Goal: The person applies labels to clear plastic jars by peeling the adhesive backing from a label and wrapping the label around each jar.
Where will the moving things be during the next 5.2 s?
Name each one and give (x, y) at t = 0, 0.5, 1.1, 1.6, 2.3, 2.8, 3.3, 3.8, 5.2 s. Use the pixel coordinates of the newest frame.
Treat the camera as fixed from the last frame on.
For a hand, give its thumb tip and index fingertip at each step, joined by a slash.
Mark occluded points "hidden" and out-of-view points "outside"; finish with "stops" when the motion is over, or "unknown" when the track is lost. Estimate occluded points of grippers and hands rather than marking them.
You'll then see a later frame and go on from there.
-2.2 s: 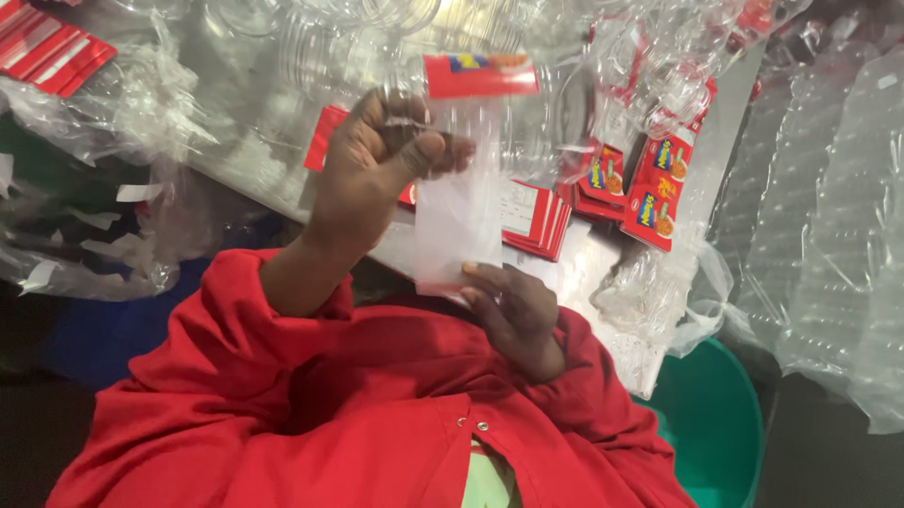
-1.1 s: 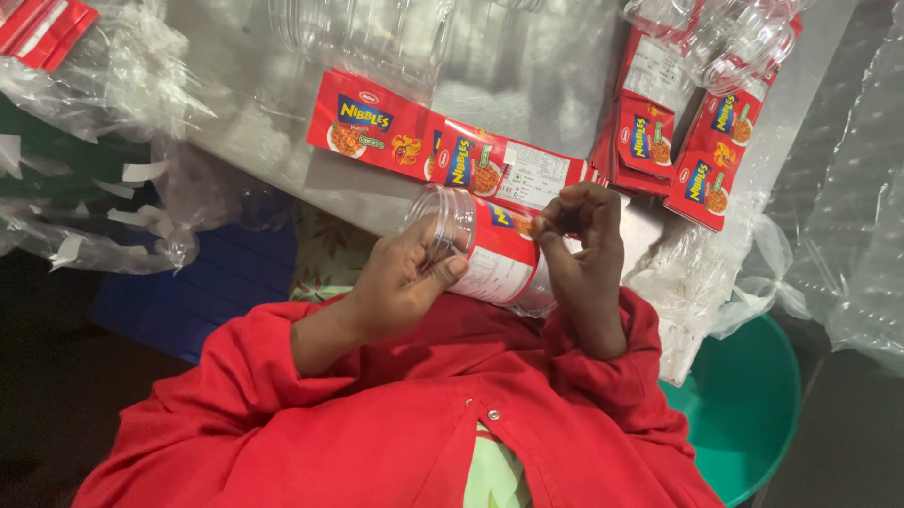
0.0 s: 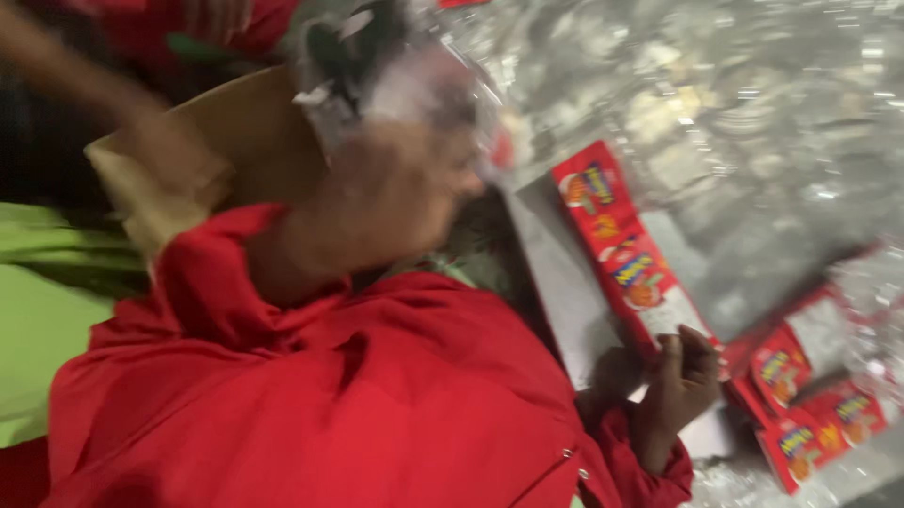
clear plastic jar: (421, 113) (393, 233) stops
red Nibbles label: (424, 102) (393, 234) stops
red Nibbles label: hidden hidden (642, 247) (646, 251) (662, 282) (752, 421) (591, 285) (590, 278) (587, 278)
left hand: (462, 191)/(464, 163) (554, 271)/(580, 225) (652, 342)/(663, 338) (686, 328)/(699, 324) (691, 362)/(702, 361) (681, 397)/(701, 395) (625, 350)/(607, 337) (625, 346)/(628, 334) (615, 351)/(625, 343)
right hand: (673, 339)/(683, 332) (593, 343)/(597, 334) (580, 346)/(586, 330) (595, 358)/(603, 345) (622, 358)/(682, 336) (622, 364)/(675, 340) (657, 353)/(672, 324) (637, 358)/(651, 341) (679, 367)/(679, 356)

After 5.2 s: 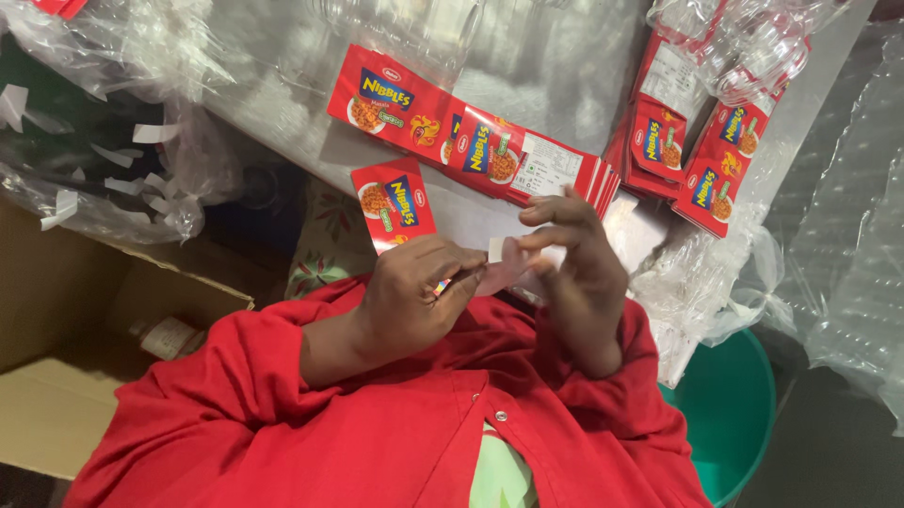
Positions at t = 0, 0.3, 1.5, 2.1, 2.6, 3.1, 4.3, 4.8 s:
red Nibbles label: (407, 226) (405, 226) (497, 264) (450, 250) (502, 261) (510, 274) (511, 273) (512, 262)
white adhesive backing strip: (496, 250) (521, 258) hidden (584, 248) (582, 242) (538, 271) (550, 249) (848, 290)
left hand: (477, 274)/(479, 263) (484, 279)/(486, 268) (501, 274)/(512, 249) (381, 169)/(353, 135) (505, 256)/(495, 242) (504, 264)/(506, 255) (504, 262)/(503, 254) (490, 265)/(483, 259)
right hand: (528, 261)/(527, 245) (538, 243)/(529, 249) (483, 316)/(494, 300) (554, 256)/(558, 255) (545, 242)/(556, 236) (513, 254)/(522, 237) (530, 241)/(518, 239) (862, 284)/(847, 275)

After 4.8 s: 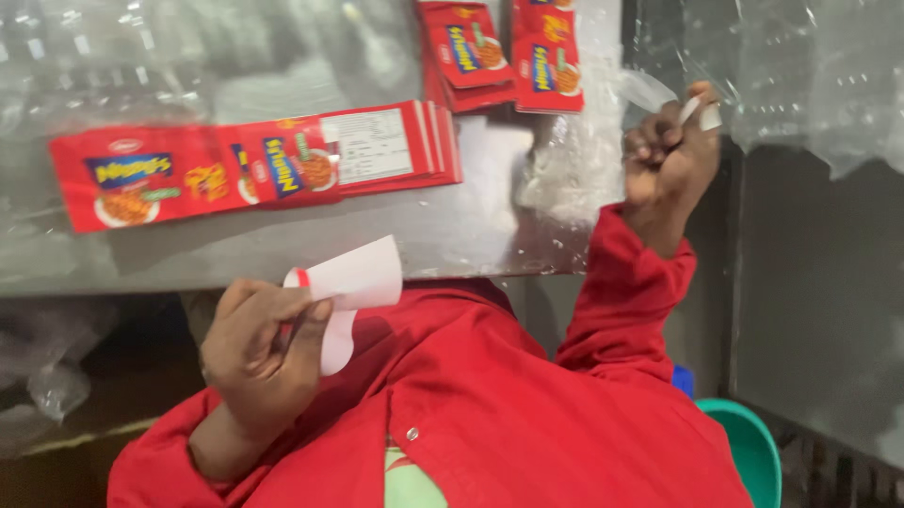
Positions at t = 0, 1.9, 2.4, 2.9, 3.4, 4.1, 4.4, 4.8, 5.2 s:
red Nibbles label: (346, 282) (511, 236) (440, 219) (556, 227) (468, 304) (431, 315) (426, 308) (363, 333) (269, 205)
clear plastic jar: hidden hidden (338, 282) (339, 331) (332, 347) (330, 352) (319, 361) (367, 359) (335, 261)
right hand: (707, 102)/(692, 98) (519, 210)/(512, 214) (445, 186)/(436, 190) (572, 165)/(549, 164) (460, 282)/(480, 289) (431, 287)/(461, 291) (454, 261)/(465, 267) (422, 240)/(407, 114) (397, 228)/(409, 151)

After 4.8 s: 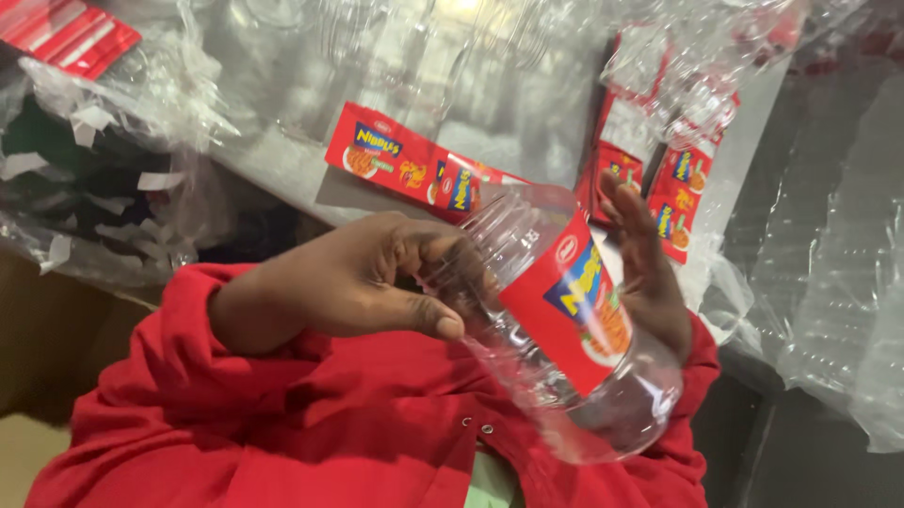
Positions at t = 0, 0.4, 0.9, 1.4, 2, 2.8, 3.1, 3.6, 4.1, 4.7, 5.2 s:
red Nibbles label: (572, 303) (609, 193) (487, 212) (483, 252) (252, 266) hidden hidden hidden hidden hidden hidden
clear plastic jar: (565, 322) (624, 239) (496, 172) (476, 249) (237, 263) hidden hidden hidden hidden hidden hidden
red Nibbles label: hidden hidden hidden hidden hidden (434, 180) (441, 174) (454, 167) (446, 170) (436, 172) (489, 197)
left hand: (451, 335)/(487, 300) (465, 257)/(482, 236) (450, 215)/(446, 192) (449, 284)/(442, 271) (264, 340)/(250, 313) (521, 239)/(537, 207) (505, 247)/(521, 225) (510, 220)/(518, 209) (533, 231)/(506, 222) (521, 231)/(502, 215) (540, 262)/(565, 247)
right hand: (564, 288)/(600, 199) (533, 275)/(567, 227) (499, 298)/(510, 270) (506, 265)/(517, 255) (585, 236)/(633, 216) (463, 301)/(456, 289) (458, 311)/(450, 301) (457, 309)/(451, 297) (459, 307)/(450, 293) (461, 310)/(454, 297) (499, 266)/(517, 221)

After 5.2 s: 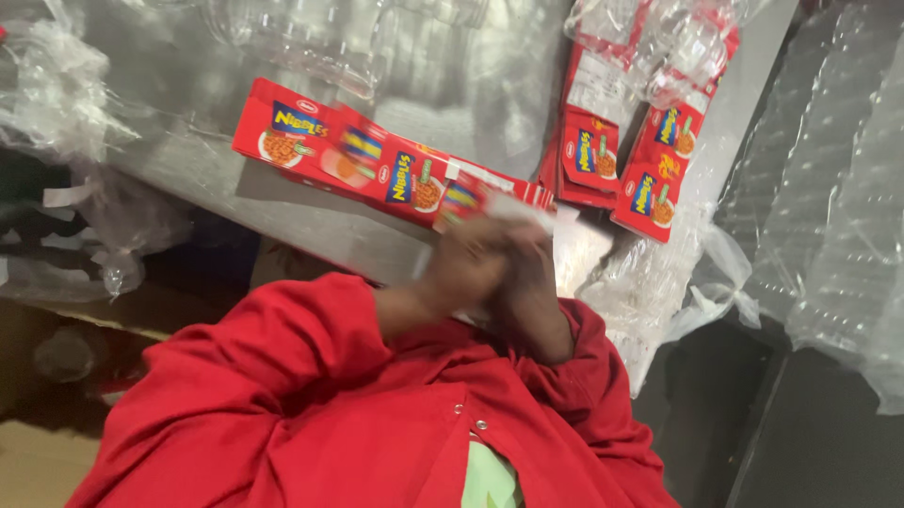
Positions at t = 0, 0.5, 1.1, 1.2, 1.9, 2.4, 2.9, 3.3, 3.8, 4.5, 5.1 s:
red Nibbles label: (445, 190) (434, 353) (311, 307) (329, 301) (275, 322) (294, 311) (304, 313) (299, 314) (300, 305) (314, 299) (400, 317)
left hand: (510, 254)/(535, 235) (408, 353)/(421, 356) (364, 308)/(342, 303) (378, 303)/(360, 299) (387, 300)/(395, 292) (390, 290)/(395, 283) (394, 295)/(399, 280) (397, 295)/(394, 285) (400, 306)/(400, 298) stops
right hand: (471, 258)/(485, 209) (471, 262)/(479, 210) (426, 289)/(411, 246) (416, 288)/(410, 248) (394, 279)/(396, 276) (402, 278)/(403, 266) (430, 247)/(420, 262) (403, 292)/(407, 276) (443, 248)/(436, 250) (408, 291)/(409, 283) (435, 277)/(431, 274)

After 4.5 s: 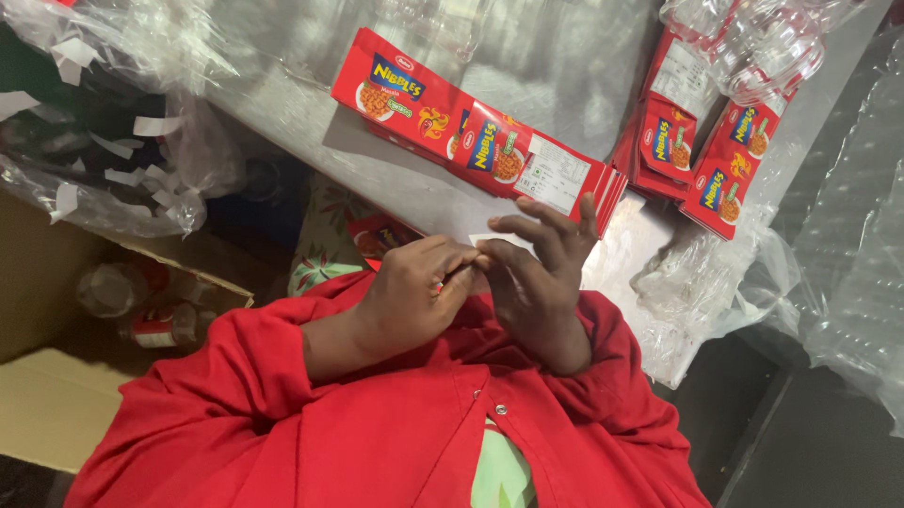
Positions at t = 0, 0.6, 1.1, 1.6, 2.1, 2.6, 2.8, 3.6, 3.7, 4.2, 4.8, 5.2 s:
red Nibbles label: (395, 247) (475, 276) (497, 232) (410, 196) (438, 272) (423, 232) (502, 267) (490, 263) (489, 265) (494, 270) (504, 276) (503, 272)
white adhesive backing strip: (480, 241) (487, 235) hidden hidden hidden (556, 268) (561, 268) (515, 220) (510, 226) (510, 223) (510, 221) (679, 249)
left hand: (469, 270)/(474, 261) (476, 266)/(475, 259) (453, 245)/(457, 236) (444, 270)/(459, 248) (424, 243)/(407, 236) (501, 281)/(482, 201) (494, 268)/(486, 248) (488, 256)/(488, 241) (492, 258)/(491, 247) (496, 261)/(494, 251) (495, 265)/(493, 258) (478, 281)/(474, 273)
right hand: (480, 252)/(486, 243) (506, 241)/(501, 239) (597, 196)/(584, 181) (476, 276)/(475, 259) (521, 286)/(519, 267) (523, 267)/(519, 247) (516, 267)/(518, 250) (496, 247)/(509, 232) (500, 243)/(512, 235) (500, 249)/(510, 235) (524, 240)/(510, 244) (725, 245)/(715, 241)

